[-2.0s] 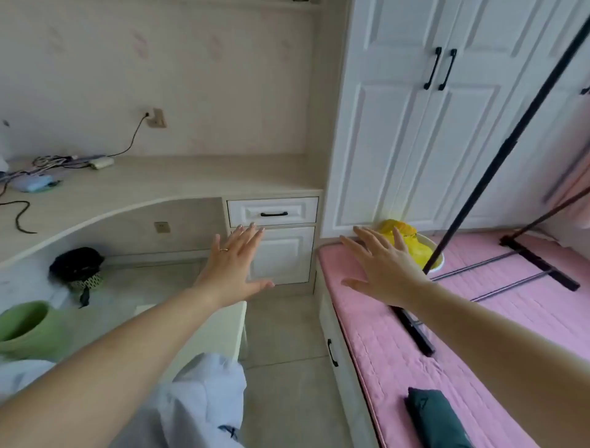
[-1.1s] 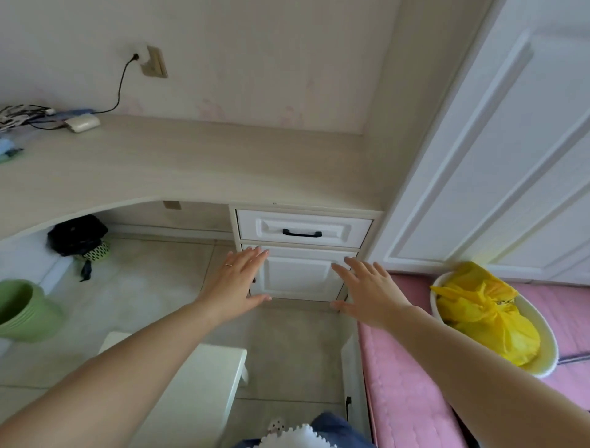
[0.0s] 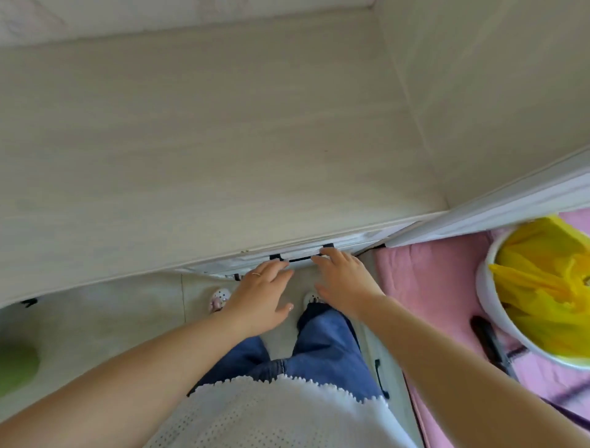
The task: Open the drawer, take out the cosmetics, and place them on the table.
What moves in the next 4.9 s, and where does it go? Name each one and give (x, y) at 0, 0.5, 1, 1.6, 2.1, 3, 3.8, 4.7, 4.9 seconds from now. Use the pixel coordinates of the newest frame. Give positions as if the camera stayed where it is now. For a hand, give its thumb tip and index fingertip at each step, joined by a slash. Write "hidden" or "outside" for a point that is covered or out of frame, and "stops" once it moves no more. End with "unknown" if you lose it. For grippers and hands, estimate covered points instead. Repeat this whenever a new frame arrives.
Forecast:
white drawer with black handle: (300, 250) (291, 253) (294, 256) (299, 304) (294, 330) (282, 353) (304, 334) stops
pink lip gloss tube: hidden hidden hidden outside outside outside outside (222, 416) (204, 424)
round white powder compact: hidden hidden hidden hidden outside outside outside (228, 427) (209, 437)
left hand: (294, 299)/(294, 260) (289, 294)/(292, 261) (286, 316)/(298, 285) (294, 385)/(314, 355) (292, 431)/(314, 402) (256, 431)/(258, 401) (265, 350)/(262, 333) (268, 328)/(261, 334) (265, 316)/(249, 320)
right hand: (314, 282)/(311, 251) (312, 270)/(303, 253) (319, 302)/(312, 279) (331, 372)/(327, 345) (331, 401)/(332, 383) (286, 422)/(307, 375) (280, 371)/(301, 340) (273, 346)/(287, 358) (275, 335)/(285, 350)

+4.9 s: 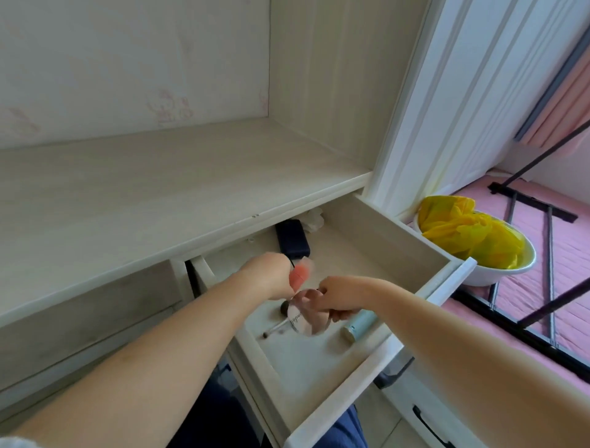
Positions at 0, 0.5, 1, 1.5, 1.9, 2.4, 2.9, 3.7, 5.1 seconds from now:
pink lip gloss tube: (300, 274) (137, 127) outside outside outside outside outside stops
round white powder compact: (308, 312) (208, 162) outside outside outside outside hidden hidden hidden
black powder brush: (287, 308) (287, 308) (287, 308) (287, 308) (287, 308) (287, 308) (287, 308) (287, 308) (301, 235)
light blue cosmetic bottle: (360, 324) (360, 324) (360, 324) (360, 324) (360, 324) (360, 324) (360, 324) (360, 324) (335, 238)
left hand: (290, 289)/(279, 288) (178, 168)/(163, 163) outside outside outside outside outside (326, 234)/(325, 226) (302, 244)/(298, 243)
right hand: (308, 305)/(324, 318) (228, 158)/(238, 169) outside outside outside outside outside (334, 237)/(326, 228) (331, 261)/(319, 243)

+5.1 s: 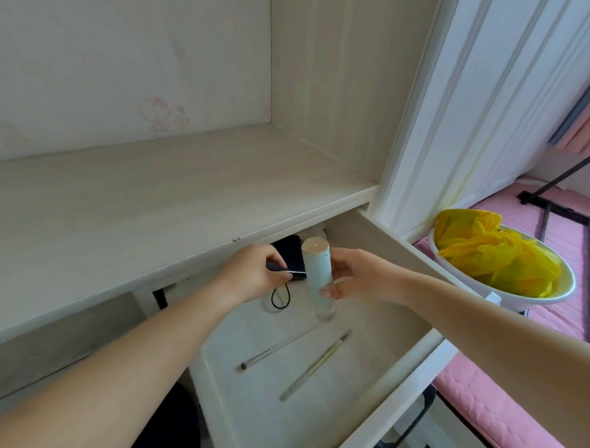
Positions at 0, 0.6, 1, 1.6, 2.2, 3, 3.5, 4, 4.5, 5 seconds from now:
black powder brush: (282, 269) outside outside outside outside outside stops
light blue cosmetic bottle: (319, 277) (73, 166) outside outside outside stops
thin makeup brush with dark tip: (277, 348) (277, 348) (277, 348) (277, 348) (277, 348) (277, 348) (277, 348) (289, 346) (282, 341) (262, 236)
thin cream makeup brush: (315, 366) (315, 366) (315, 366) (315, 366) (315, 366) (315, 366) (315, 366) (307, 375) (310, 359) (284, 253)
left hand: (291, 273)/(286, 272) (18, 177)/(12, 168) outside outside outside (166, 212)/(159, 198) (303, 328)/(302, 309) (273, 355)/(265, 344) (270, 345)/(267, 346) (270, 255)/(268, 251)
right hand: (321, 296)/(310, 273) (102, 184)/(104, 168) outside outside outside (205, 208)/(205, 169) (336, 323)/(316, 305) (323, 358)/(311, 345) (319, 345)/(316, 341) (290, 262)/(291, 257)

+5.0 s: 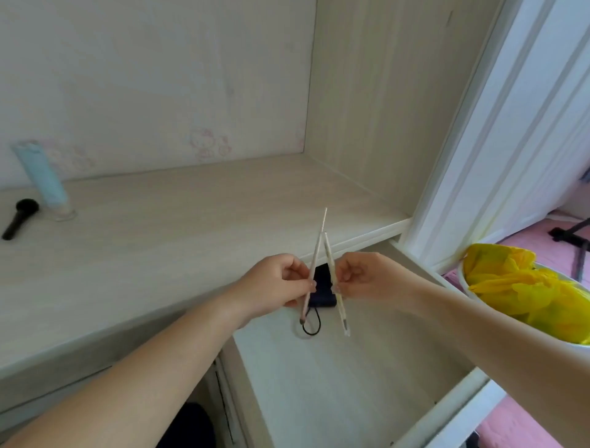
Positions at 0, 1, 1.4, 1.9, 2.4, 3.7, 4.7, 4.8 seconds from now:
white drawer with black handle: (360, 360) hidden hidden hidden hidden (358, 375) (349, 351) (343, 344)
thin makeup brush with dark tip: (313, 266) (105, 212) (128, 209) (130, 211) (136, 222) (127, 214) stops
thin cream makeup brush: (336, 284) (149, 202) (146, 201) (140, 201) (148, 207) stops
left hand: (314, 283)/(312, 279) (111, 205)/(107, 211) (124, 204)/(113, 210) (136, 206)/(120, 212) (136, 207)/(124, 216) outside/(439, 437) (387, 438)/(408, 398) (372, 417)/(391, 382)
right hand: (332, 291)/(335, 286) (148, 197)/(148, 204) (144, 198)/(150, 201) (132, 205)/(149, 200) (137, 204)/(150, 201) (447, 439)/(424, 412) (412, 403)/(394, 381) (399, 384)/(382, 365)

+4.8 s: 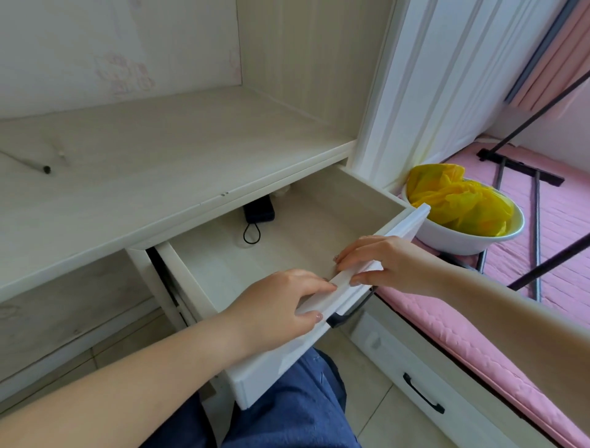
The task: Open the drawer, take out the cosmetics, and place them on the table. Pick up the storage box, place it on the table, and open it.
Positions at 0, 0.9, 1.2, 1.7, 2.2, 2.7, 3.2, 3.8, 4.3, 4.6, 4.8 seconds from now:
white drawer with black handle: (300, 263) (271, 234) (264, 228) (261, 224) (261, 224) (261, 224) (261, 224) (261, 224) hidden hidden hidden
left hand: (325, 308)/(340, 278) (236, 235)/(206, 157) (225, 227)/(194, 165) (212, 218)/(193, 166) (225, 209)/(200, 167) (144, 116)/(138, 102) outside unknown
right hand: (348, 281)/(333, 269) (267, 216)/(245, 167) (262, 209)/(244, 165) (260, 213)/(251, 172) (244, 201)/(244, 169) (161, 104)/(154, 85) (33, 2)/outside outside unknown

